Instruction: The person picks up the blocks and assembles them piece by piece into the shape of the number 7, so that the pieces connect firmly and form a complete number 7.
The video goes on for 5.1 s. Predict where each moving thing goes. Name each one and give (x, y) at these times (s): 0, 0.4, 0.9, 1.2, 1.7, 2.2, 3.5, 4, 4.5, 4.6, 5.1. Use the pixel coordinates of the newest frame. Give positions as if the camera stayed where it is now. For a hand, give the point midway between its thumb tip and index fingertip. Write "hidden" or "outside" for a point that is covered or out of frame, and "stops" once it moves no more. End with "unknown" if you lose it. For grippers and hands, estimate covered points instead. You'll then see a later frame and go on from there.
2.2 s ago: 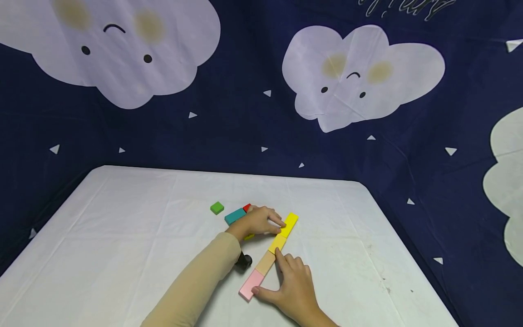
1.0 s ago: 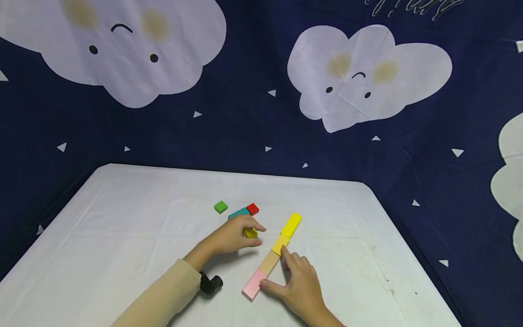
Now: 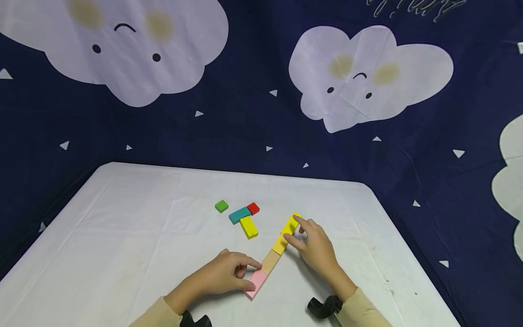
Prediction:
small red square block: (253, 208) (253, 208) (253, 208) (253, 208) (260, 204) (287, 200) (298, 209) stops
right hand: (289, 227) (281, 211) (260, 210) (255, 212) (263, 208) (289, 203) (301, 214) (277, 206) (250, 226) stops

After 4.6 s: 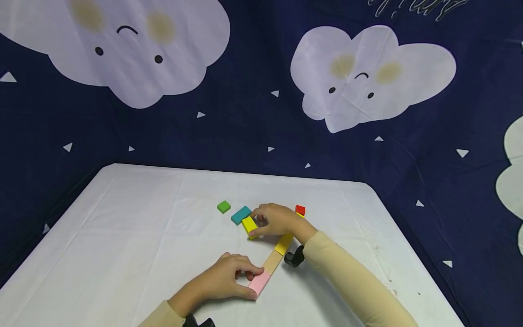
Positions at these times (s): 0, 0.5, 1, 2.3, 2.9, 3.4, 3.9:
yellow rectangular block: (250, 226) (251, 227) (254, 223) (285, 206) (287, 207) (287, 207) hidden
right hand: (251, 228) (252, 230) (258, 226) (289, 208) (291, 209) (292, 209) (267, 207)

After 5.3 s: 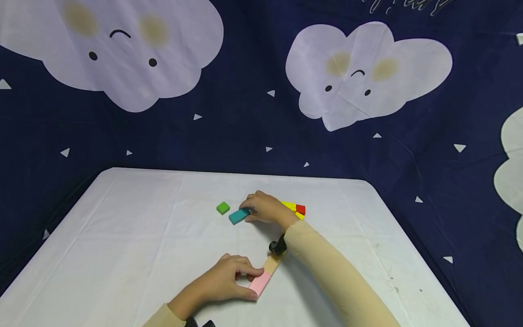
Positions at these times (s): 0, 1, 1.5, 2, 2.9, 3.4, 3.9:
teal rectangular block: (239, 215) (262, 200) (265, 199) stops
right hand: (243, 216) (267, 203) (270, 202) (272, 205) (274, 205) (272, 205) (253, 200)

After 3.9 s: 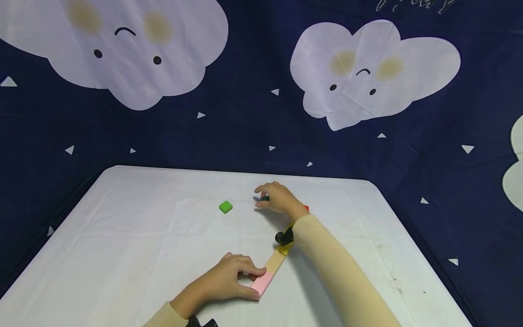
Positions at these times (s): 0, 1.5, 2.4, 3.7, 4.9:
small green square block: (226, 207) (226, 207) (244, 197) (258, 198) (259, 199)
right hand: (256, 199) (229, 209) (246, 199) (261, 201) (273, 188)

